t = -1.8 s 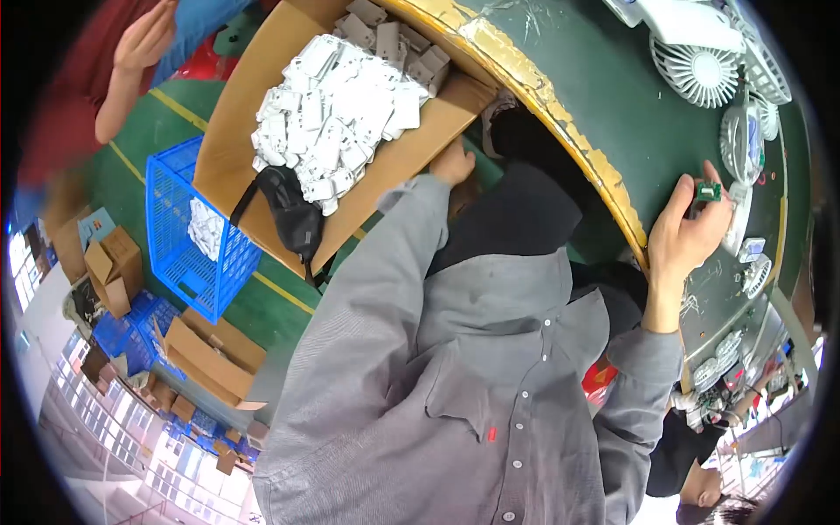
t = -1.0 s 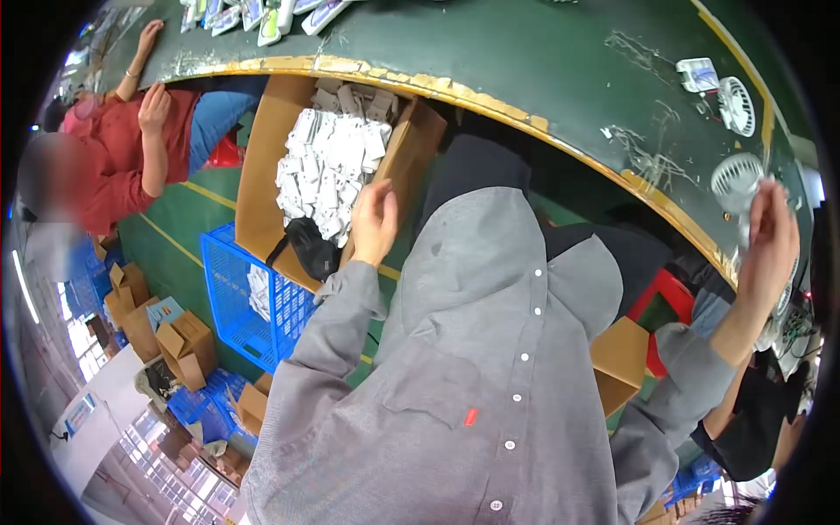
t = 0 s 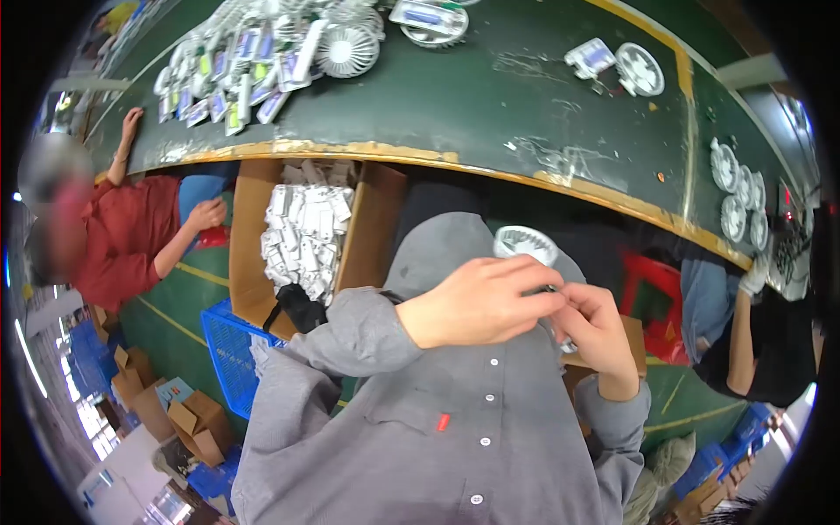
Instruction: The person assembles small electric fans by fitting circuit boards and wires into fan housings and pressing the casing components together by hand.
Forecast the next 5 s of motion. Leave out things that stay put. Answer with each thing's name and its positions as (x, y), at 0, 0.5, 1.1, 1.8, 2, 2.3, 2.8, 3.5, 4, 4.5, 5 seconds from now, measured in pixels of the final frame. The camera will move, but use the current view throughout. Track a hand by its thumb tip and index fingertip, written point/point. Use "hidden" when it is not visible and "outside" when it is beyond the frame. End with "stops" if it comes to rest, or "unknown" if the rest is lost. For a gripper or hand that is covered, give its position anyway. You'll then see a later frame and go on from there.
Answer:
white fan head with wired circuit board: (525, 245) (549, 241) (588, 234) (655, 314) (686, 283) (713, 238) (722, 164) hidden hidden hidden hidden
white handle casing with battery: (567, 344) (575, 376) (579, 426) hidden hidden hidden hidden hidden hidden hidden hidden
left hand: (529, 311)/(558, 299) (564, 341)/(580, 334) (571, 253)/(585, 242) (591, 183)/(596, 152) (458, 190)/(462, 179) (371, 221)/(373, 218) (364, 248)/(356, 240) (387, 270)/(383, 265) (409, 288)/(407, 286) (411, 281)/(411, 280) (412, 279)/(411, 279)
right hand: (554, 309)/(545, 315) (582, 344)/(570, 359) (599, 410)/(589, 412) (692, 348)/(684, 302) (715, 323)/(709, 281) (734, 266)/(726, 237) (712, 194)/(721, 190) (437, 223)/(430, 217) (402, 140)/(404, 135) (389, 133)/(390, 128) (398, 149)/(400, 144)

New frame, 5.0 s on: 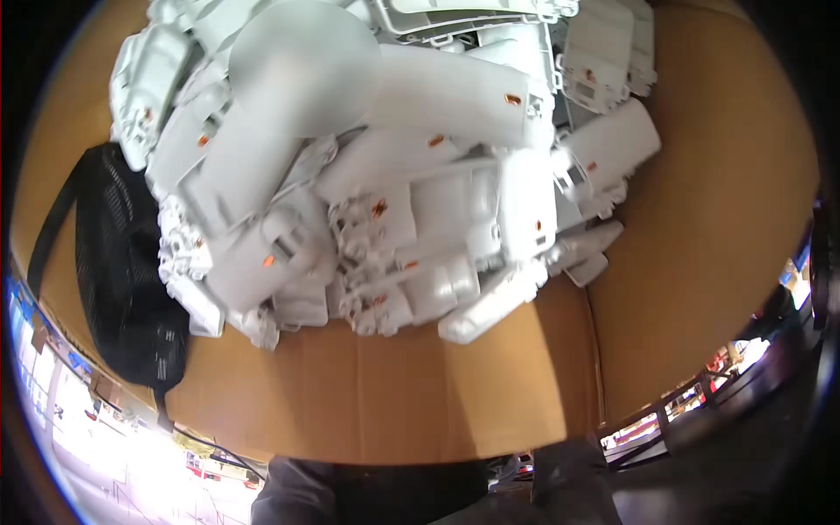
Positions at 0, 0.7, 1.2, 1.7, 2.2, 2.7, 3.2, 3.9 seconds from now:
white fan head with wired circuit board: hidden (573, 433) outside outside outside outside outside outside
white handle casing with battery: hidden (514, 518) outside outside outside (352, 505) hidden hidden
left hand: (354, 361)/(350, 343) outside outside outside outside outside outside (410, 433)/(408, 423)
right hand: (566, 218)/(573, 215) (545, 504)/(553, 493) outside outside outside (374, 499)/(372, 493) outside outside

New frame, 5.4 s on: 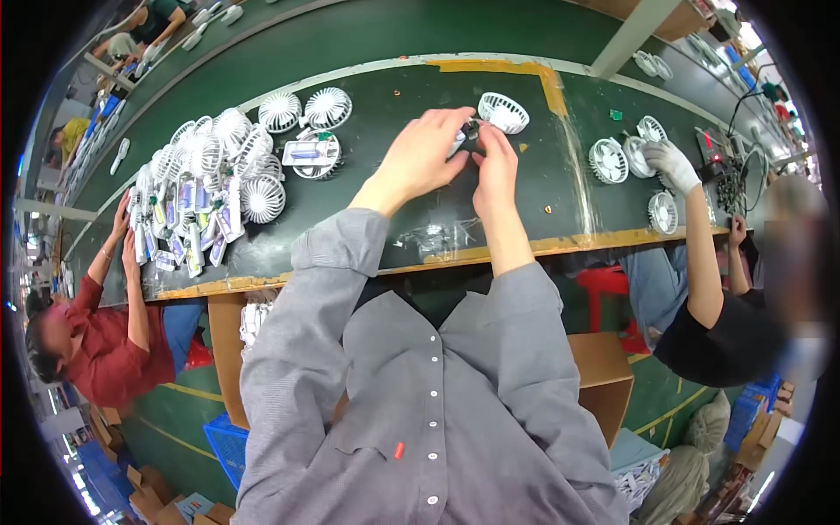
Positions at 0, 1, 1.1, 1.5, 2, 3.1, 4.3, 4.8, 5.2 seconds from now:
white fan head with wired circuit board: (503, 113) (523, 317) (523, 341) (459, 344) (522, 313) (521, 271) (548, 287) (511, 358) (534, 324)
white handle casing with battery: (458, 140) (520, 401) (519, 403) (546, 433) hidden hidden hidden hidden hidden
left hand: (466, 147)/(466, 113) (525, 368)/(542, 365) (523, 372)/(538, 371) (483, 329)/(484, 321) (470, 281)/(481, 262) (450, 305)/(449, 292) (498, 290)/(498, 272) (491, 336)/(499, 325) (467, 305)/(480, 274)
right hand: (483, 131)/(476, 123) (536, 369)/(528, 377) (534, 374)/(528, 386) (568, 416)/(563, 424) (501, 362)/(565, 288) (567, 288)/(575, 247) (584, 302)/(563, 265) (546, 342)/(526, 320) (557, 305)/(560, 290)

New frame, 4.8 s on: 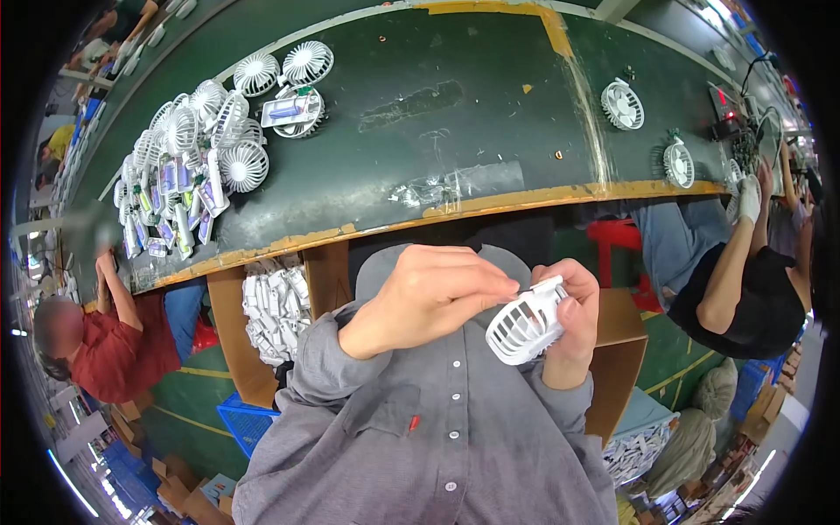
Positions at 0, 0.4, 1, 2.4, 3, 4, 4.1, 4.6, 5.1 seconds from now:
white fan head with wired circuit board: (525, 325) (543, 286) (663, 120) (677, 130) stops
white fan head with wired circuit board: (298, 113) (298, 113) (318, 87) (514, 248) (449, 298) (565, 272) (588, 250) (620, 153) (652, 138)
white fan head with wired circuit board: (307, 63) (307, 63) (307, 63) (307, 63) (307, 63) (307, 63) (307, 63) (337, 65) (310, 3)
white handle casing with battery: (287, 110) (287, 110) (303, 95) (545, 350) (511, 394) hidden hidden hidden hidden
left hand: (502, 301)/(511, 288) (472, 264)/(486, 227) (331, 105)/(305, 77) (516, 330)/(531, 305) (503, 356)/(503, 352) (430, 170)/(435, 141) (369, 118)/(359, 87) (343, 83)/(313, 51) (294, 25)/outside
right hand: (567, 308)/(542, 280) (577, 263)/(579, 245) (626, 127)/(637, 107) (556, 315)/(544, 325) (532, 366)/(531, 384) (609, 283)/(581, 249) (630, 267)/(609, 238) (616, 168)/(620, 167) (543, 135)/(568, 98)

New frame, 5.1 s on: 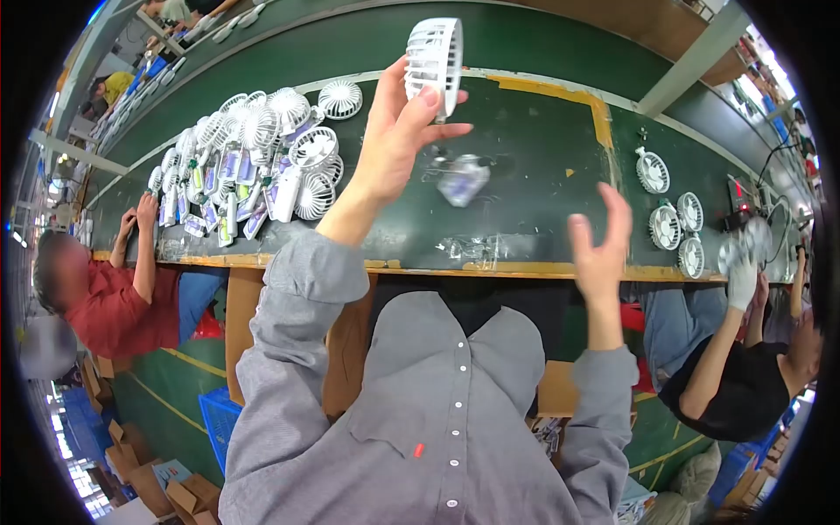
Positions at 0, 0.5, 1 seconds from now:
white fan head with wired circuit board: (434, 66) (541, 187) (547, 294)
white handle casing with battery: (462, 180) (534, 330) (550, 391)
left hand: (431, 86)/(428, 59) (552, 231)/(519, 177) (548, 351)/(566, 347)
right hand: (580, 218)/(605, 190) (583, 306)/(560, 326) (556, 356)/(547, 369)

